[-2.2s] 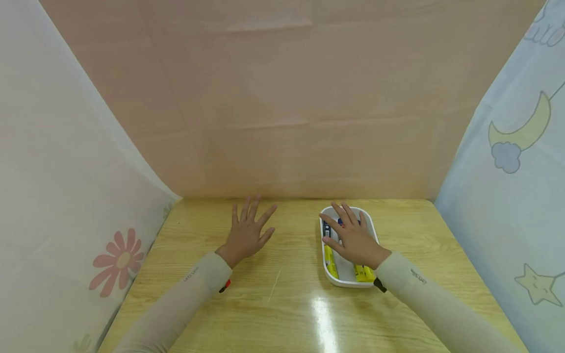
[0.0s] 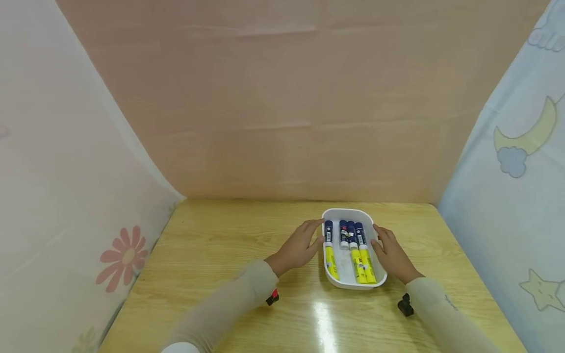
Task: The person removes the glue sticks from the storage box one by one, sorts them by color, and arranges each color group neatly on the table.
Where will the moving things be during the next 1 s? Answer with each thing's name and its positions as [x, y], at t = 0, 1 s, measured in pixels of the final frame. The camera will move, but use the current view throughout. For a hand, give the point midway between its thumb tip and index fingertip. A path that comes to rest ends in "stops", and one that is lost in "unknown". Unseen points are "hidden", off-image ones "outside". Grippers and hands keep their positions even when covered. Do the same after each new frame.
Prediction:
left hand: [330, 230] [346, 220]

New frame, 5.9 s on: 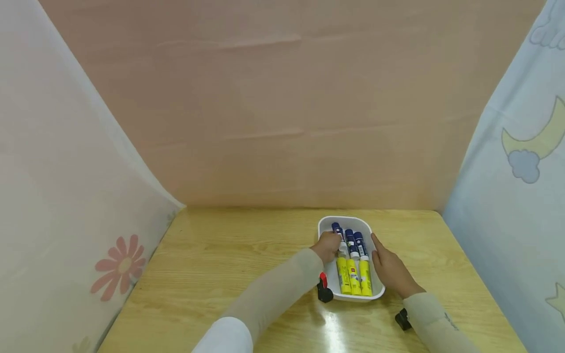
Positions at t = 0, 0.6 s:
dark blue glue stick with white base: [339, 235] [325, 206]
left hand: [347, 239] [329, 206]

